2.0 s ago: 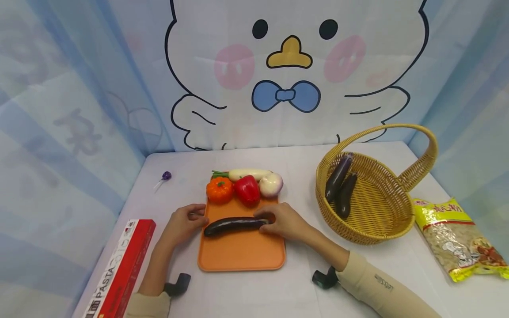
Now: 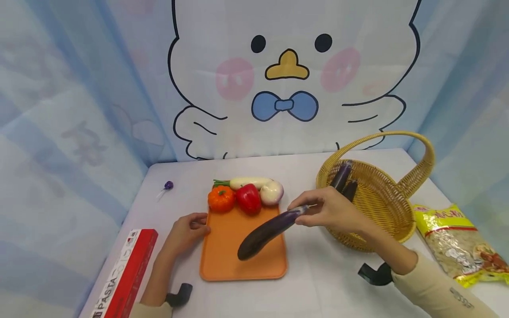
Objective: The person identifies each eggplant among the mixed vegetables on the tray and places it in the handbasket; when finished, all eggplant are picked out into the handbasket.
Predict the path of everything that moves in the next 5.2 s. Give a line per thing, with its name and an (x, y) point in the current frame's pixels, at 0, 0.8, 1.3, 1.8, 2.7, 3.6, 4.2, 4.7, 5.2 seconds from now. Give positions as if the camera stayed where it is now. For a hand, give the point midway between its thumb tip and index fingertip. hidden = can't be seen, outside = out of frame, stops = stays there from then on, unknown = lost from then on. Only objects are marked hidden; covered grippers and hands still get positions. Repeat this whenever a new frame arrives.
long purple eggplant: (269, 231) (318, 220) (341, 205) (357, 196) (365, 193) (362, 200) (360, 201) (360, 203) (359, 206)
right hand: (293, 215) (342, 201) (364, 184) (377, 176) (383, 174) (372, 180) (370, 181) (367, 184) (362, 186)

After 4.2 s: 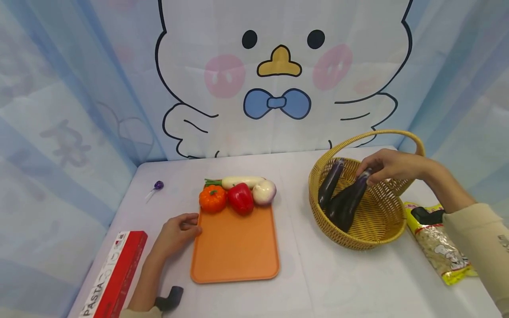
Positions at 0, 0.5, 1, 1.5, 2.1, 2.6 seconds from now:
right hand: (362, 180) (359, 182) (355, 184) stops

